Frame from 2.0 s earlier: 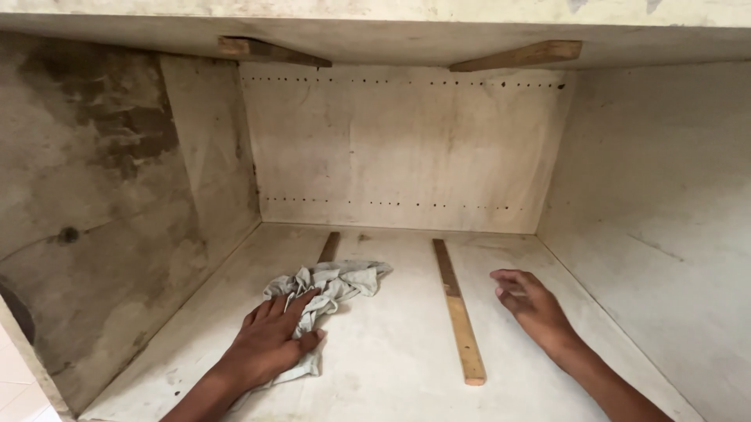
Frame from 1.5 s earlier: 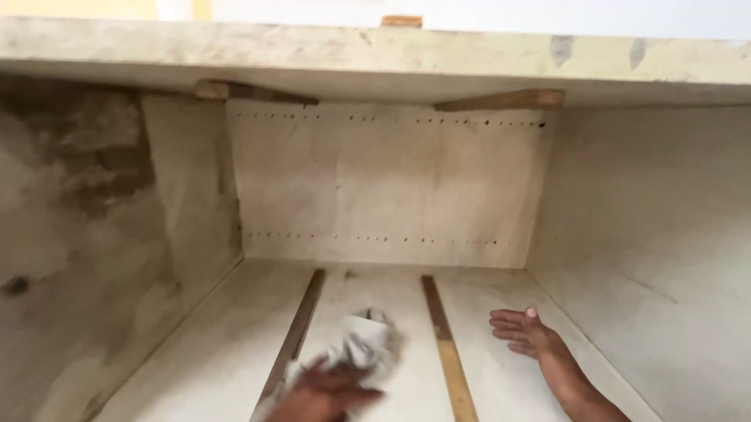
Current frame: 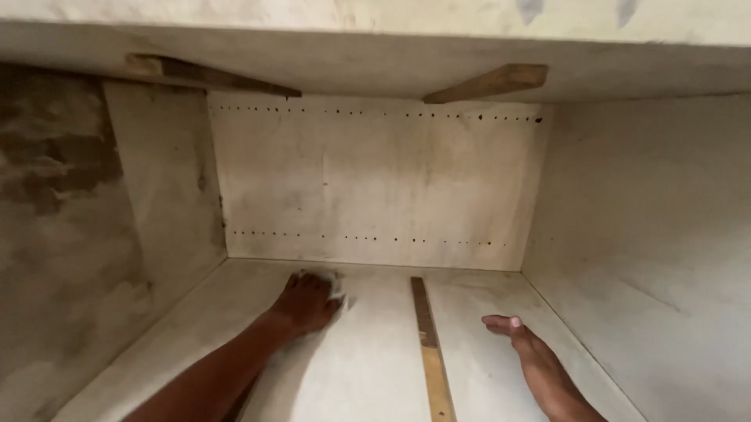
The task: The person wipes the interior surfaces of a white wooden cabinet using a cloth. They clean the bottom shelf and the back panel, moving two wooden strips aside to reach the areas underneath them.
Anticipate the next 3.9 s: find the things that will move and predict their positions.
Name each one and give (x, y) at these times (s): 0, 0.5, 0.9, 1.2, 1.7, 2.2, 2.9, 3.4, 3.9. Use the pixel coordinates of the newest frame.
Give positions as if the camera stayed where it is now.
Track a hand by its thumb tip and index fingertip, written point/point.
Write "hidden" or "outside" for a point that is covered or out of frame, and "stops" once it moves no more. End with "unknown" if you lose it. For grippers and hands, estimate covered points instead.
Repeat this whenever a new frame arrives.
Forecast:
light grey cloth: (329, 291) (402, 383) (332, 285) (401, 293) outside (514, 377) (462, 289) (508, 384) outside
left hand: (338, 309)/(329, 292) outside/(414, 386) (355, 304)/(335, 287) (412, 318)/(412, 302) outside/(374, 409) (424, 316)/(432, 305) (402, 309)/(406, 334) (404, 309)/(407, 309) (404, 322)/(409, 338)
right hand: (511, 315)/(487, 325) (511, 320)/(482, 339) (527, 324)/(492, 334) (526, 316)/(498, 326) (551, 314)/(545, 288) (468, 421)/(489, 363) (455, 304)/(448, 293) (516, 421)/(499, 382) outside/(610, 419)

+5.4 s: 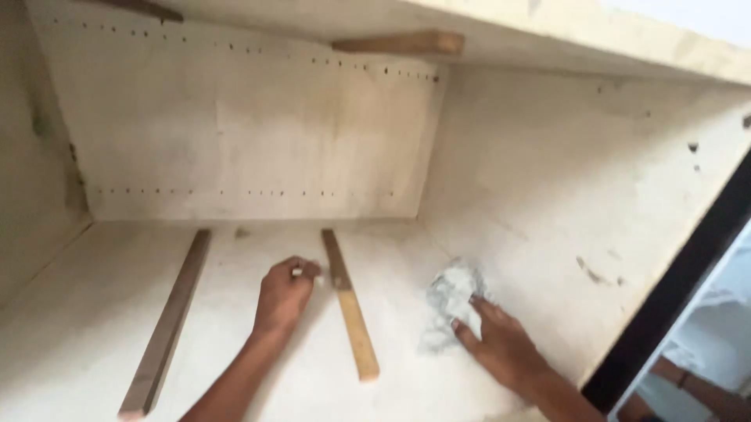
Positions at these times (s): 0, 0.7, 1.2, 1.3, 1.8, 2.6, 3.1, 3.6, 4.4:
light grey cloth: (455, 300) (413, 240) (459, 320) (448, 307) (438, 263) (391, 271) (424, 307) (368, 238) (344, 220)
left hand: (314, 266)/(321, 269) (320, 265)/(330, 265) (316, 264)/(324, 265) (321, 262)/(320, 272) (325, 258)/(329, 269) (336, 261)/(340, 261) (322, 230)/(341, 256) (310, 222)/(331, 262) (309, 220)/(334, 261)
right hand: (458, 326)/(475, 299) (405, 258)/(426, 237) (482, 323)/(467, 318) (467, 320)/(457, 309) (437, 275)/(453, 258) (401, 285)/(401, 259) (409, 299)/(418, 263) (361, 238)/(363, 224) (332, 223)/(345, 213)

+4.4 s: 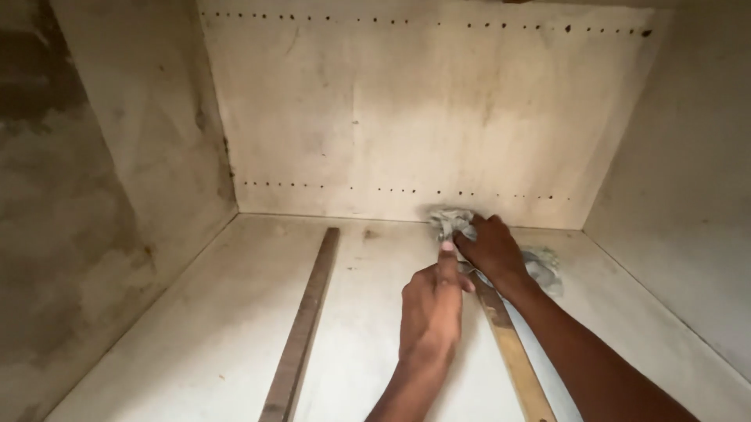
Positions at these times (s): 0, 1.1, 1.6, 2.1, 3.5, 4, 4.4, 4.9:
light grey cloth: (469, 234) (480, 241) (578, 417) (588, 318) (650, 376) (565, 289) (536, 314) (673, 381)
left hand: (440, 241)/(470, 296) (458, 249)/(472, 299) (455, 252)/(468, 291) (447, 257)/(445, 295) (445, 279)/(449, 290) (444, 274)/(444, 297) (449, 265)/(448, 304) (452, 274)/(451, 302)
right hand: (454, 238)/(469, 225) (457, 246)/(473, 216) outside/(543, 369) (570, 324)/(593, 300) (628, 376)/(643, 334) (531, 278)/(554, 269) (498, 311)/(514, 289) (642, 371)/(656, 332)

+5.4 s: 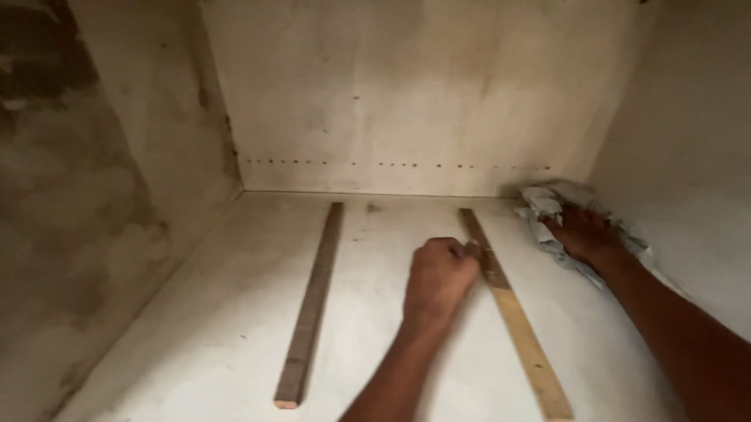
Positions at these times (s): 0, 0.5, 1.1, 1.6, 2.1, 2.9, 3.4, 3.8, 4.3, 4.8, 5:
light grey cloth: (569, 223) (514, 235) (726, 368) (590, 234) (560, 258) (651, 347) (619, 294) (622, 269) (625, 362) (583, 408) outside
left hand: (473, 252)/(474, 270) (475, 242)/(475, 263) (481, 254)/(480, 267) (468, 253)/(467, 266) (476, 246)/(469, 265) (291, 328)/(269, 271) (280, 309)/(245, 258) (299, 302)/(258, 261) (279, 300)/(256, 267) (260, 302)/(244, 259) (256, 314)/(246, 266)
right hand: (538, 218)/(556, 205) (496, 238)/(500, 219) (737, 396)/(705, 340) (554, 227)/(571, 216) (528, 247)/(547, 236) (600, 340)/(623, 304) (579, 286)/(603, 262) (585, 261)/(607, 250) (581, 367)/(584, 328) outside/(594, 372) outside/(388, 363)

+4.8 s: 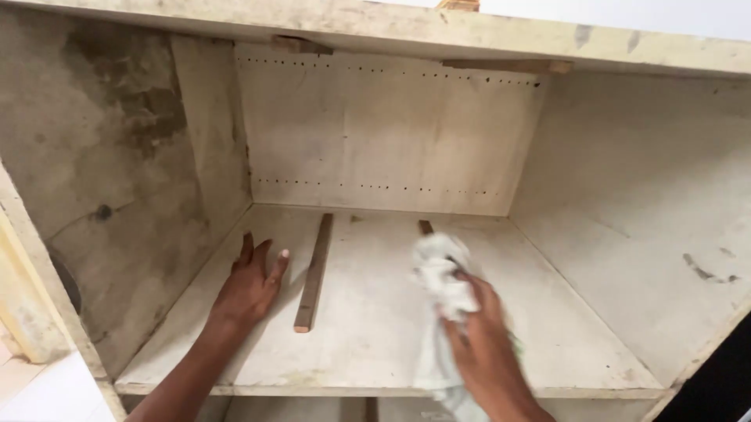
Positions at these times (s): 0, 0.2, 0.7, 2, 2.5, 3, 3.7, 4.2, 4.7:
light grey cloth: (448, 299) (371, 324) (370, 265) (475, 305) (470, 309) (480, 337) (480, 347) (450, 281) (441, 242)
left hand: (285, 257)/(269, 239) (284, 262)/(272, 242) (286, 260)/(268, 246) (289, 255)/(279, 255) (285, 256)/(274, 255) (287, 264)/(277, 264) (286, 264)/(278, 263) (292, 274)/(278, 246) (297, 256)/(279, 251)
right hand: (445, 316)/(456, 285) (347, 331)/(357, 295) (346, 264)/(362, 242) (460, 304)/(461, 278) (453, 300)/(457, 276) (464, 347)/(467, 307) (462, 324)/(460, 302) (430, 282)/(441, 252) (424, 236)/(434, 214)

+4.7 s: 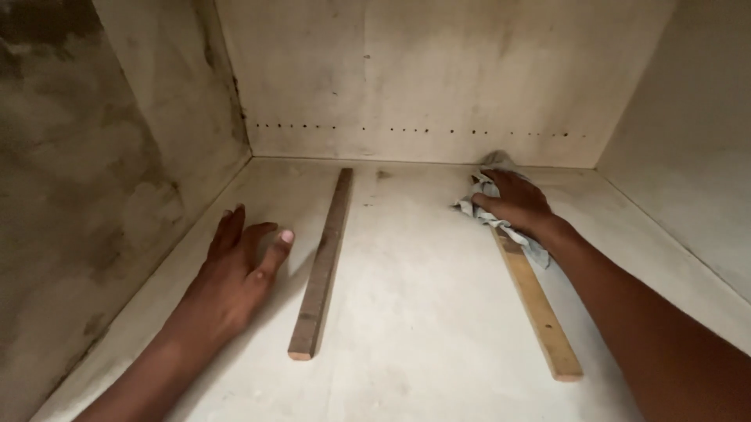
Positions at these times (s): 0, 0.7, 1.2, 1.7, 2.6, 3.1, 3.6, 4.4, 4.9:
light grey cloth: (495, 205) (491, 197) (527, 273) (562, 342) (511, 234) (490, 200) (478, 194) (520, 325) (580, 366)
left hand: (289, 236)/(271, 225) (290, 241)/(270, 234) (285, 242)/(265, 233) (279, 240)/(248, 220) (286, 250)/(268, 231) (289, 256)/(274, 237) (292, 248)/(272, 244) (275, 248)/(269, 244) (279, 248)/(274, 243)
right hand: (472, 198)/(485, 167) (467, 192)/(482, 169) (503, 276)/(507, 232) (539, 359)/(531, 292) (483, 238)/(500, 198) (465, 198)/(482, 171) (461, 197)/(465, 173) (519, 367)/(500, 298) (553, 373)/(561, 332)

